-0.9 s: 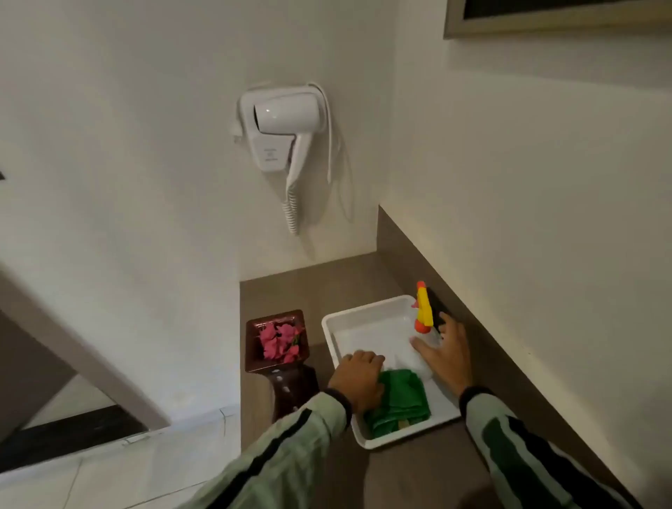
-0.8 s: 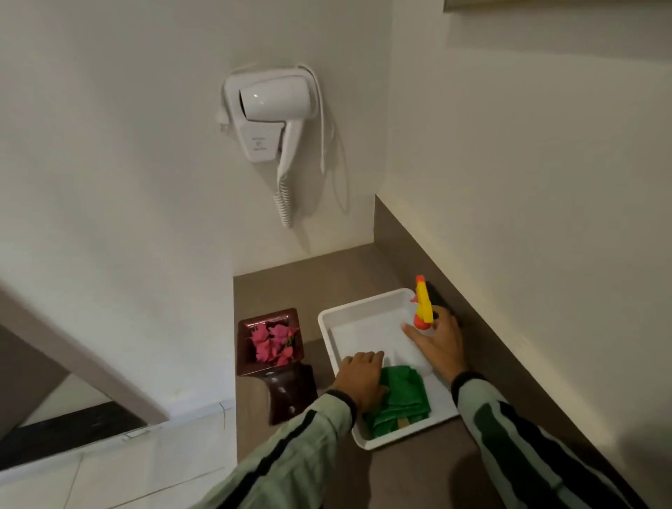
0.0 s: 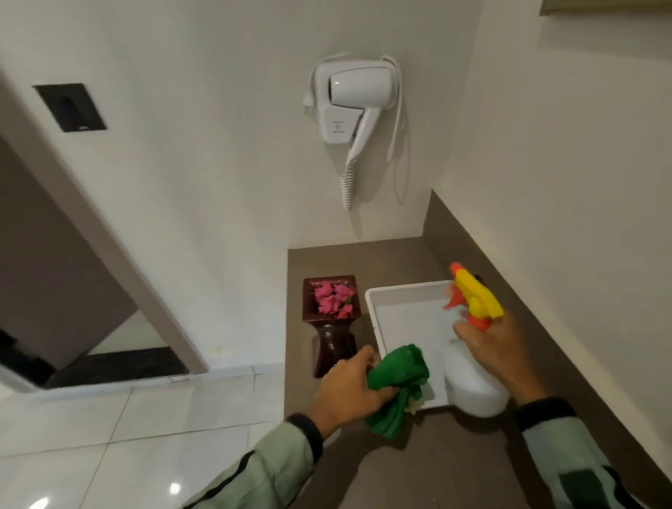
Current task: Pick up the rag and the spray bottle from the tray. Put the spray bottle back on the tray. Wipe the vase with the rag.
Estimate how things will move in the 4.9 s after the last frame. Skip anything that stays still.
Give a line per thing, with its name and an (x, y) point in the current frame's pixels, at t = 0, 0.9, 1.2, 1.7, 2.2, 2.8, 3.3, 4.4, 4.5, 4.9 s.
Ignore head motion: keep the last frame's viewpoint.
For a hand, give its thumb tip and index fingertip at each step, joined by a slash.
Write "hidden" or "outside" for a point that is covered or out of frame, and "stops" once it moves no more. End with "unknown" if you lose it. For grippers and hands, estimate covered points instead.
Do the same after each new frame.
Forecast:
green folded rag: (397, 388) (287, 407) (292, 408) (325, 425) (361, 360) (325, 368) (355, 355) (315, 350) (279, 357) (346, 341)
spray bottle with yellow nozzle: (477, 346) (460, 367) (468, 330) stops
left hand: (394, 388)/(376, 373) (284, 408)/(272, 398) (288, 419)/(279, 390) (303, 424)/(305, 372) (331, 308)/(315, 258) (330, 321)/(323, 263) (325, 314)/(320, 265) stops
right hand: (456, 323)/(455, 270) (447, 324)/(457, 331) (461, 314)/(477, 315) (334, 437)/(333, 394) (354, 373)/(383, 353) (304, 382)/(339, 362) (340, 358)/(379, 350) (295, 356)/(329, 338) (275, 369)/(297, 337) (336, 343)/(369, 335)

